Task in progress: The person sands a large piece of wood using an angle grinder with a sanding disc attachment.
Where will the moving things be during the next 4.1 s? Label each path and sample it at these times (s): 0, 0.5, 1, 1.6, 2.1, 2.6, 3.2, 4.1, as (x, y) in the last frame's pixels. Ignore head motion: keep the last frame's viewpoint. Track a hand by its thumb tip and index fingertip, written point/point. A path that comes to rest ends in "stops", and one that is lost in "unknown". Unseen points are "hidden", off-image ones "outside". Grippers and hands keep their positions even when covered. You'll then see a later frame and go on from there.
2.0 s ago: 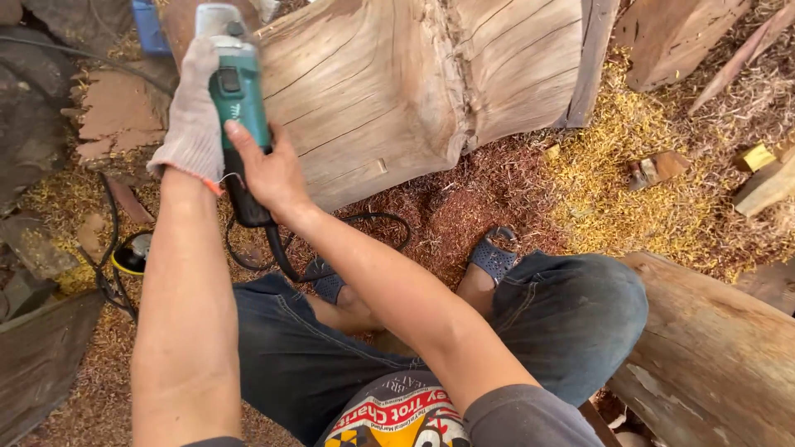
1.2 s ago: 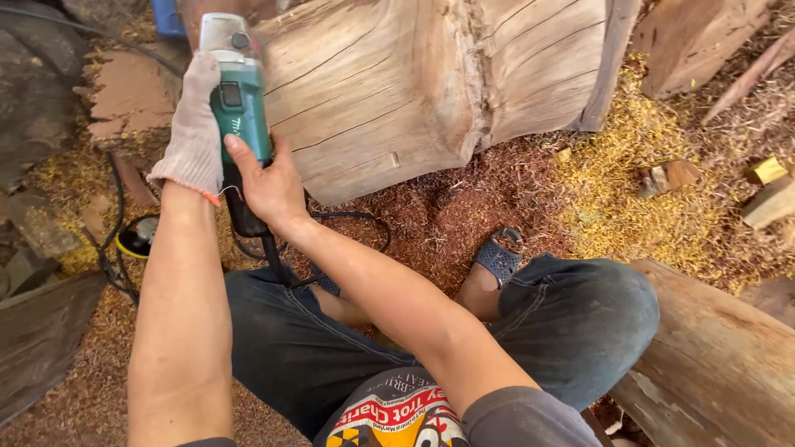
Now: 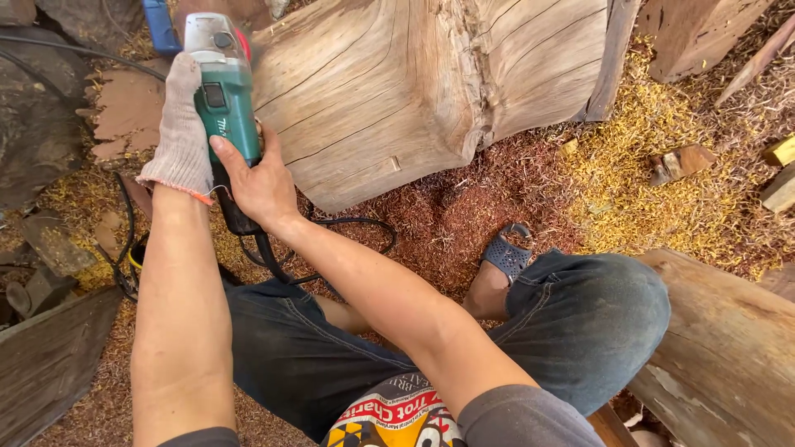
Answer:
green angle grinder with red disc: (225, 115) (247, 124) (378, 132) (281, 198) (386, 190) (357, 219) (311, 251) (359, 237)
left hand: (181, 58)/(213, 60) (209, 67)/(229, 67) (374, 96)/(391, 95) (250, 177)/(275, 163) (372, 173)/(393, 165) (341, 217)/(353, 218) (293, 260)/(305, 241) (365, 245)/(366, 223)
right hand: (216, 138)/(262, 120) (235, 147)/(280, 128) (363, 163)/(386, 147) (286, 229)/(313, 194) (382, 221)/(404, 192) (357, 252)/(374, 216) (319, 277)/(327, 240) (363, 272)/(385, 226)

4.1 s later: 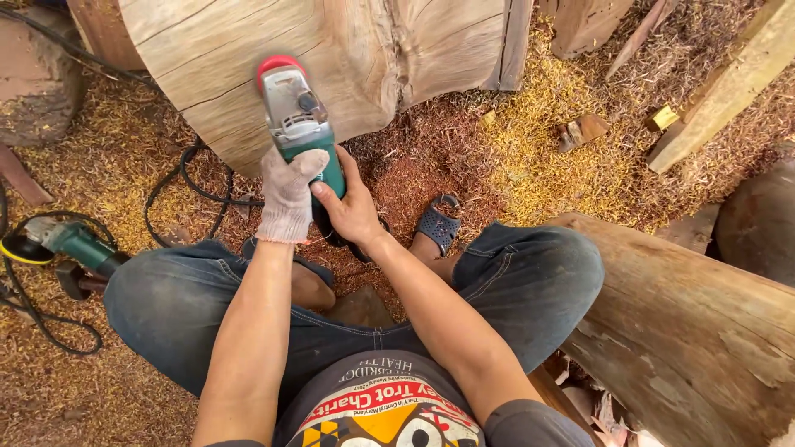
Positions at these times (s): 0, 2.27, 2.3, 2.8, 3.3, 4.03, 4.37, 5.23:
green angle grinder with red disc: (308, 149) outside outside (298, 126) (149, 133) (263, 347) (289, 396) (225, 273)
left hand: (316, 153)/(316, 135) outside outside (260, 178)/(223, 153) (132, 180)/(78, 147) unknown
right hand: (312, 185)/(335, 146) (391, 417)/(381, 386) (391, 417)/(381, 386) (313, 251)/(311, 199) (306, 241)/(290, 205) (355, 191)/(350, 168) (357, 181)/(349, 163) (370, 186)/(367, 171)

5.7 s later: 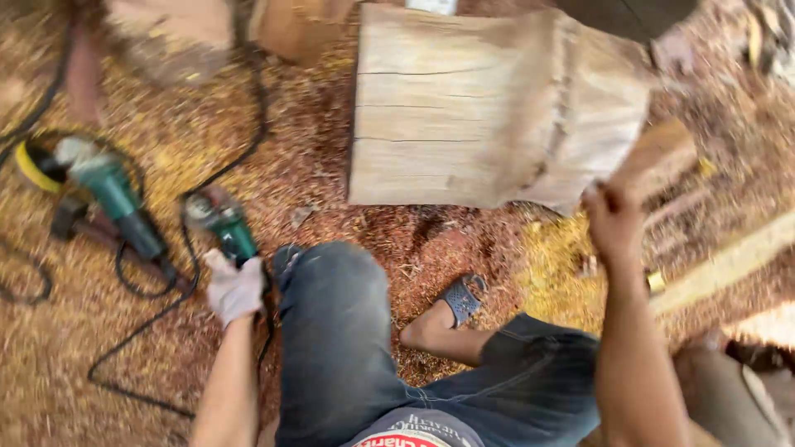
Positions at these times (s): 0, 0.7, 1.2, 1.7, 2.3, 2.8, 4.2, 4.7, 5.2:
green angle grinder with red disc: (234, 238) (335, 189) stops
large pale log with a knotted ridge: (491, 109) (452, 103) (464, 89) (477, 145) (488, 195) (519, 177) (560, 86) (551, 95) (572, 85)
left hand: (260, 253)/(224, 254) (505, 17)/outside outside (461, 81)/(430, 76) (522, 141)/(467, 113) (488, 137)/(443, 134) outside (540, 3)/outside outside
right hand: (586, 192)/(590, 184) (691, 53)/(699, 71) (685, 28)/(694, 49) (682, 189)/(700, 185) (682, 244)/(648, 247) (789, 148)/(736, 147) (682, 149)/(721, 146) (658, 121)/(693, 111) unknown

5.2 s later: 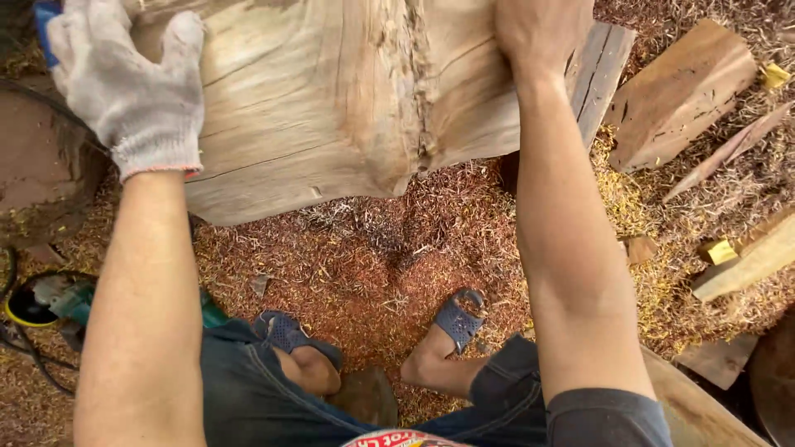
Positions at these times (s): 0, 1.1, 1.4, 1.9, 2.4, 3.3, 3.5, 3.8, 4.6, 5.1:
green angle grinder with yellow and black pad: (75, 302) (94, 363) outside (47, 410) (445, 347) (397, 318) (412, 305) (428, 255) (452, 226) (452, 252)
large pale log with a knotted ridge: (342, 87) (320, 202) stops
left hand: (180, 36)/(147, 18) (129, 372)/(80, 396) outside outside (427, 401)/(409, 350) (399, 336)/(389, 290) (420, 316)/(411, 279) (437, 283)/(427, 245) (459, 227)/(442, 207) (459, 269)/(451, 232)

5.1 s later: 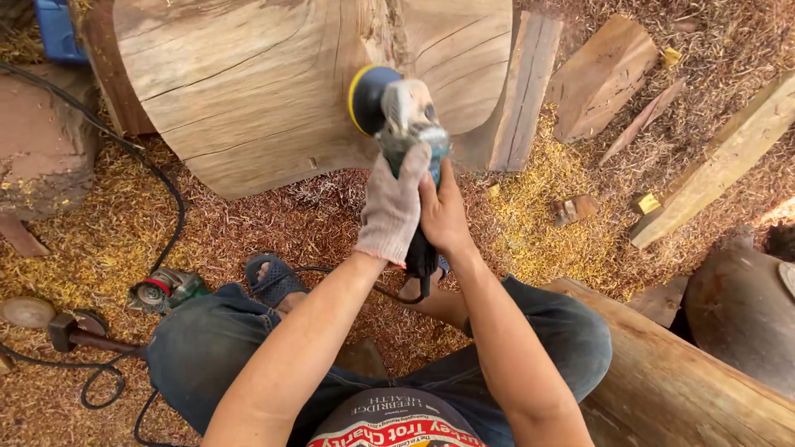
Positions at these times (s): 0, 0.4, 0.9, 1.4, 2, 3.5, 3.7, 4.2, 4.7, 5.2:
green angle grinder with yellow and black pad: (416, 155) (428, 246) (442, 250) (453, 238) (444, 208) (447, 164) (450, 208) (440, 219) (417, 244) (425, 206)
left hand: (419, 148)/(411, 134) (433, 245)/(426, 227) (434, 263)/(447, 233) (433, 249)/(455, 215) (421, 205)/(454, 196) (421, 150)/(452, 149) (435, 206)/(453, 195) (453, 240)/(440, 215) (416, 253)/(414, 231) (420, 218)/(416, 189)
right hand: (419, 172)/(428, 153) (428, 259)/(442, 230) (429, 269)/(454, 242) (435, 251)/(476, 222) (432, 235)/(475, 195) (431, 192)/(469, 150) (441, 232)/(475, 200) (445, 241)/(452, 213) (417, 262)/(439, 231) (420, 230)/(435, 202)

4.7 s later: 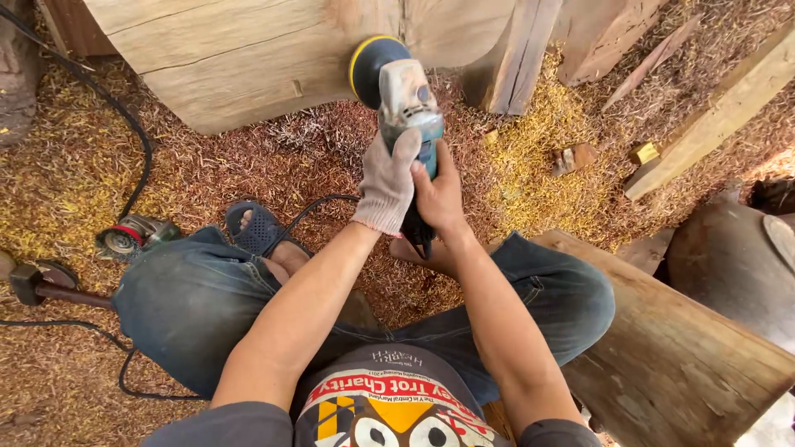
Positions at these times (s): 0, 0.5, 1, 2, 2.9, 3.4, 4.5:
green angle grinder with yellow and black pad: (414, 139) (424, 87) (401, 146) (396, 149) (410, 111) (398, 123) (416, 138)
left hand: (415, 133)/(411, 124) (422, 78)/(415, 67) (403, 137)/(398, 129) (429, 153)/(394, 124) (451, 117)/(397, 88) (438, 129)/(395, 101) (435, 133)/(415, 118)
right hand: (412, 162)/(435, 135) (418, 122)/(433, 96) (398, 167)/(416, 144) (390, 177)/(392, 160) (404, 145)/(389, 134) (395, 155)/(384, 144) (409, 158)/(419, 138)

